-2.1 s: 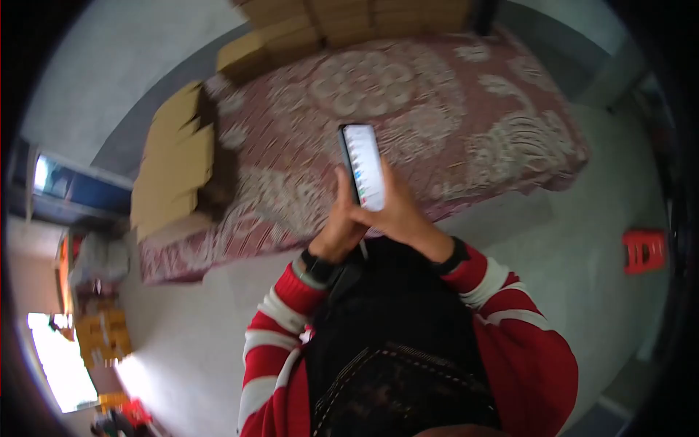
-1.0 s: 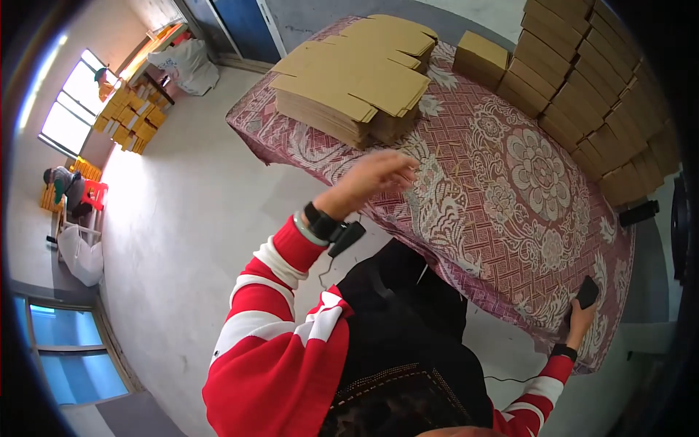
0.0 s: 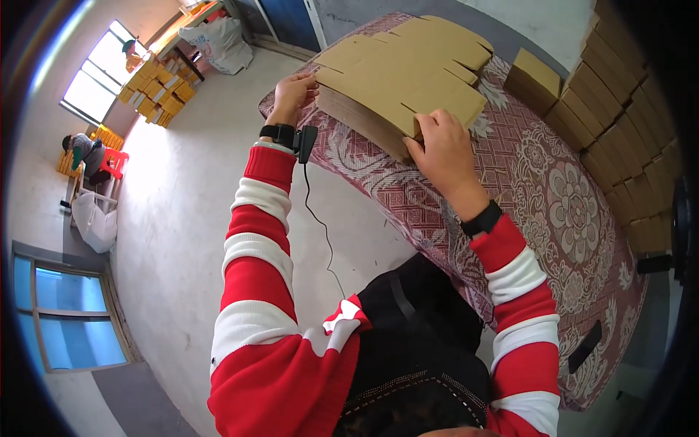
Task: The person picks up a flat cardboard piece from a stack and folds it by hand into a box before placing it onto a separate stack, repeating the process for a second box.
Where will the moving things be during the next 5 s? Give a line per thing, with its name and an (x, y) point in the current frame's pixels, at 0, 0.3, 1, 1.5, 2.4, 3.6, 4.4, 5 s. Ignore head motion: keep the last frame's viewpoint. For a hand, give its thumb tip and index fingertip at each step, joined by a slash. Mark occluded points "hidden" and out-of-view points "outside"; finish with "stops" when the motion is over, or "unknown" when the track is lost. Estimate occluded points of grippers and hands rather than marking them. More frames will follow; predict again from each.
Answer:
brown foldable cardboard box: (402, 72) (400, 65) (396, 72) (403, 75) (407, 58) (512, 276) (489, 272) (482, 281)
left hand: (314, 76)/(316, 76) (308, 62)/(310, 61) (319, 77)/(320, 80) (317, 78)/(319, 83) (338, 64)/(350, 75) (479, 243)/(485, 227) (483, 232)/(492, 199) (489, 229)/(497, 214)
right hand: (412, 139)/(420, 120) (417, 134)/(429, 112) (420, 146)/(438, 131) (420, 145)/(438, 124) (442, 119)/(457, 104) (603, 299)/(599, 259) (568, 262)/(560, 240) (553, 259)/(546, 246)

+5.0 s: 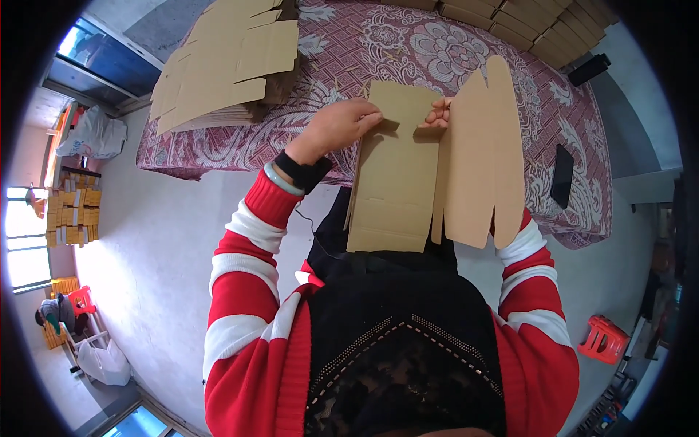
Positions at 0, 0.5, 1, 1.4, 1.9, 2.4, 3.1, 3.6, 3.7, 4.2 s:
left hand: (376, 123)/(378, 107) (385, 110)/(395, 81) (381, 118)/(390, 86) (382, 113)/(389, 75) (385, 110)/(387, 100) (400, 142)/(412, 122) (401, 132)/(399, 120) (401, 126)/(394, 120) (383, 122)/(379, 121) (416, 126)/(406, 121)
right hand: (455, 109)/(442, 103) (445, 107)/(430, 110) (444, 112)/(431, 109) (473, 128)/(456, 115) (509, 158)/(485, 129) (460, 149)/(451, 122) (480, 155)/(455, 132) (477, 146)/(456, 125) (472, 139)/(453, 121) (474, 150)/(454, 126)

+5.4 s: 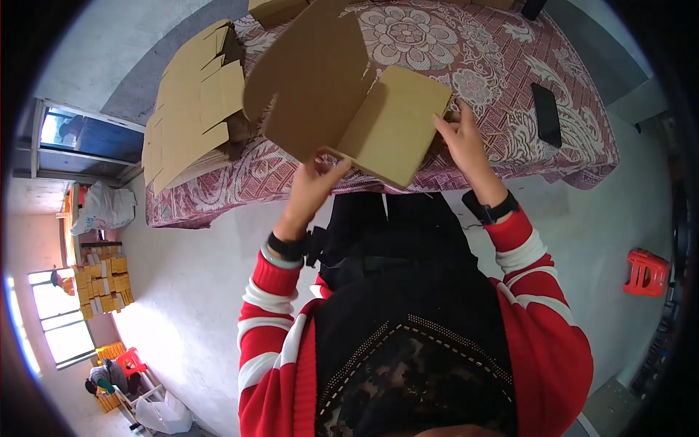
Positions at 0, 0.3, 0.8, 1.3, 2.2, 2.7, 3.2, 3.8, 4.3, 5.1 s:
brown foldable cardboard box: (377, 120) (382, 129) (378, 137) (377, 178) stops
left hand: (343, 166)/(330, 149) (327, 173)/(323, 156) (338, 118)/(342, 96) (343, 151)/(352, 130) (339, 151)/(356, 148) (331, 147)/(347, 146) (338, 151)/(338, 143) (346, 160)/(347, 140) (340, 153)/(347, 136) (336, 137)/(350, 134)
right hand: (436, 116)/(450, 99) (424, 109)/(445, 81) (427, 122)/(425, 87) (409, 132)/(406, 122) (394, 124)/(403, 85) (402, 123)/(405, 92) (411, 135)/(408, 119) (416, 145)/(406, 131) (413, 149)/(402, 133) (364, 139)/(363, 134)

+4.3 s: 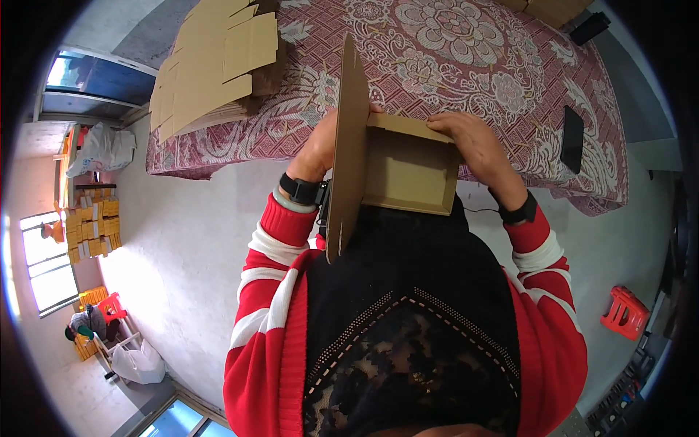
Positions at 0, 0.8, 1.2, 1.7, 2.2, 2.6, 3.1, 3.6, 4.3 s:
brown foldable cardboard box: (399, 164) (399, 164) (399, 164) (400, 164) (402, 161) (402, 159) (391, 147) (394, 125) (395, 122)
left hand: (372, 130)/(381, 113) (367, 110)/(382, 110) (353, 119)/(374, 113) (357, 126)/(377, 116) (365, 114)/(377, 108) (361, 124)/(372, 118) (340, 142)/(340, 118) (312, 130)/(307, 109) (336, 114)/(323, 102)
right hand: (443, 141)/(436, 122) (394, 118)/(393, 113) (390, 115)/(392, 112) (422, 123)/(422, 114) (438, 128)/(444, 122) (430, 125)/(431, 116) (386, 102)/(389, 96) (418, 77)/(415, 67) (432, 94)/(443, 77)

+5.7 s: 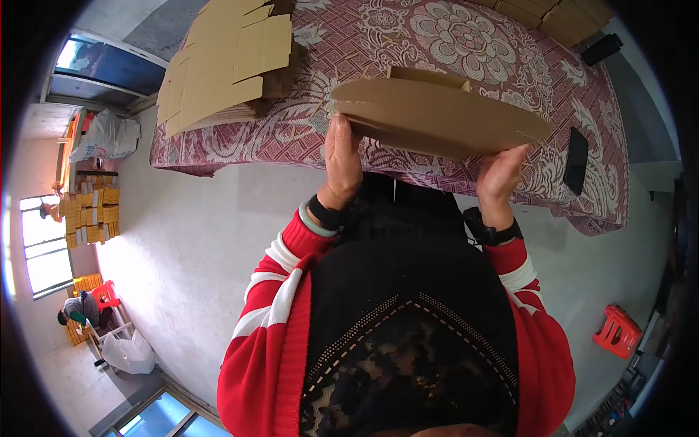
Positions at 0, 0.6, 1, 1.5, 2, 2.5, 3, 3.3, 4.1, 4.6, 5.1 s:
left hand: (335, 117)/(355, 98) (394, 145)/(395, 96) (403, 144)/(392, 81) (388, 114)/(389, 82) (388, 116)/(383, 88) (391, 115)/(387, 88) (389, 90)/(384, 69) (382, 98)/(376, 77) (383, 94)/(378, 65) (361, 82)/(382, 72) (359, 93)/(374, 66)
right hand: (531, 145)/(512, 119) (503, 139)/(460, 97) (490, 123)/(456, 92) (474, 108)/(468, 95) (464, 108)/(469, 97) (453, 106)/(464, 96) (479, 98)/(461, 80) (473, 102)/(453, 91) (488, 98)/(460, 82) (502, 116)/(475, 86) (494, 121)/(475, 87)

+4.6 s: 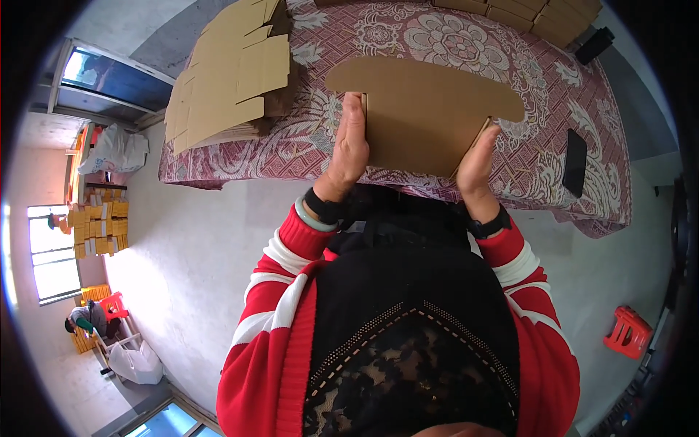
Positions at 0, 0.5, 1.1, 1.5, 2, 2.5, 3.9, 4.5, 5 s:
brown foldable cardboard box: (421, 120) (418, 115) (415, 140) (410, 155) (405, 146) (405, 145) (407, 133) (411, 136) (413, 137)
left hand: (355, 100)/(376, 88) (354, 110)/(368, 83) (323, 152)/(362, 99) (330, 141)/(364, 105) (342, 127)/(362, 104) (322, 137)/(350, 96) (313, 128)/(352, 94) (336, 134)/(366, 94) (342, 139)/(366, 95)
right hand: (494, 124)/(467, 96) (486, 129)/(467, 97) (488, 129)/(451, 111) (476, 145)/(444, 131) (470, 136)/(440, 122) (453, 134)/(439, 124) (500, 169)/(477, 141) (483, 169)/(481, 116) (477, 170)/(476, 115)

